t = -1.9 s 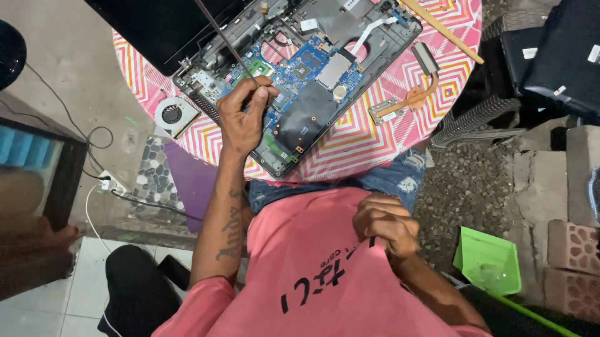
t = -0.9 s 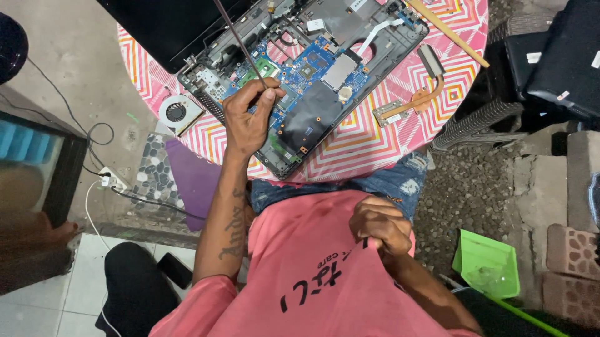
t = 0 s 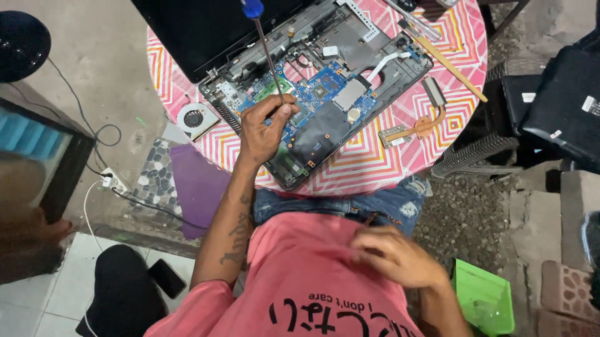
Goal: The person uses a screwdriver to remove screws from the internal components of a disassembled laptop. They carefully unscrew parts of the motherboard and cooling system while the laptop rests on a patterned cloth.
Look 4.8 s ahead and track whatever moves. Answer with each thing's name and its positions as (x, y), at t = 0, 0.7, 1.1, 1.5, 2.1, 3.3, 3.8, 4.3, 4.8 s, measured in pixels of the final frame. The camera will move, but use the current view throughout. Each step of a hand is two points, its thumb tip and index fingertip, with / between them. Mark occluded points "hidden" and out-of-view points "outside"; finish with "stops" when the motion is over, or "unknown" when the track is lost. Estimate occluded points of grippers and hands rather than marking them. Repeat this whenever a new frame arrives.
long screwdriver with blue and white handle: (262, 39) (323, 50) (423, 186) (375, 201) (369, 203) (368, 204) (370, 203) (388, 201) (392, 198)
blue laptop motherboard: (314, 112) (314, 112) (314, 112) (314, 112) (314, 112) (313, 112) (312, 110) (309, 111) (291, 110)
left hand: (288, 106)/(296, 108) (306, 109)/(309, 106) (330, 146)/(328, 146) (245, 80)/(236, 66) (226, 68)/(226, 72) (286, 88)/(267, 75) (294, 91)/(263, 69) (270, 64)/(263, 73) (238, 76)/(241, 81)
right hand: (355, 253)/(356, 257) (345, 168)/(343, 155) (361, 158)/(345, 157) (355, 170)/(339, 170) (343, 171)/(337, 174) (337, 174)/(337, 171) (346, 172)/(339, 171) (384, 166)/(362, 160) (398, 163)/(372, 158)

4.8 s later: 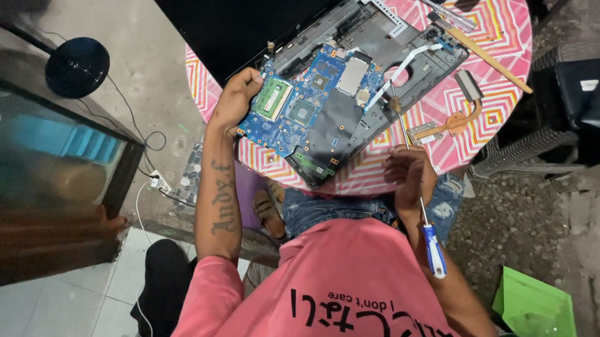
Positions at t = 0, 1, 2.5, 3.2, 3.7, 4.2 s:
long screwdriver with blue and white handle: (419, 197) (401, 193) (521, 22) outside outside outside
blue laptop motherboard: (315, 110) (335, 124) (348, 126) stops
left hand: (264, 81)/(267, 86) (276, 98)/(280, 101) (464, 45)/(472, 51) (445, 9)/(440, 24) (484, 21)/(486, 36) (481, 25)/(487, 26)
right hand: (425, 160)/(398, 156) (376, 155)/(381, 154) outside unknown

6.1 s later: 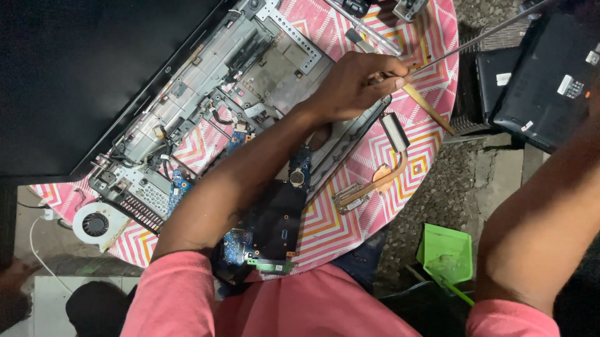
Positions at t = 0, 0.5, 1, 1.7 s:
long screwdriver with blue and white handle: (497, 28) (497, 24) (499, 20) (482, 33)
left hand: (401, 80)/(410, 78) (404, 78)/(409, 76) (402, 79)/(399, 75) (386, 80)/(400, 75)

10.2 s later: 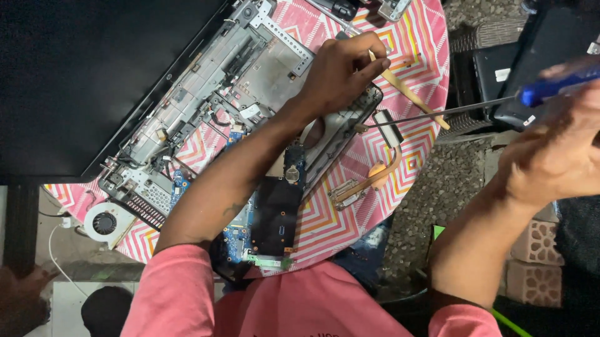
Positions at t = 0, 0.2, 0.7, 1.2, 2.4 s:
long screwdriver with blue and white handle: (487, 104) (465, 109) (484, 116) (486, 126) (459, 130)
left hand: (390, 62)/(379, 66) (390, 57)/(375, 64) (432, 85)/(408, 69) (289, 100)/(282, 92) (356, 92)/(348, 68)
right hand: (575, 79)/outside (564, 93)/(562, 60) (583, 117)/outside (572, 133)/(542, 106) (561, 139)/(534, 142)

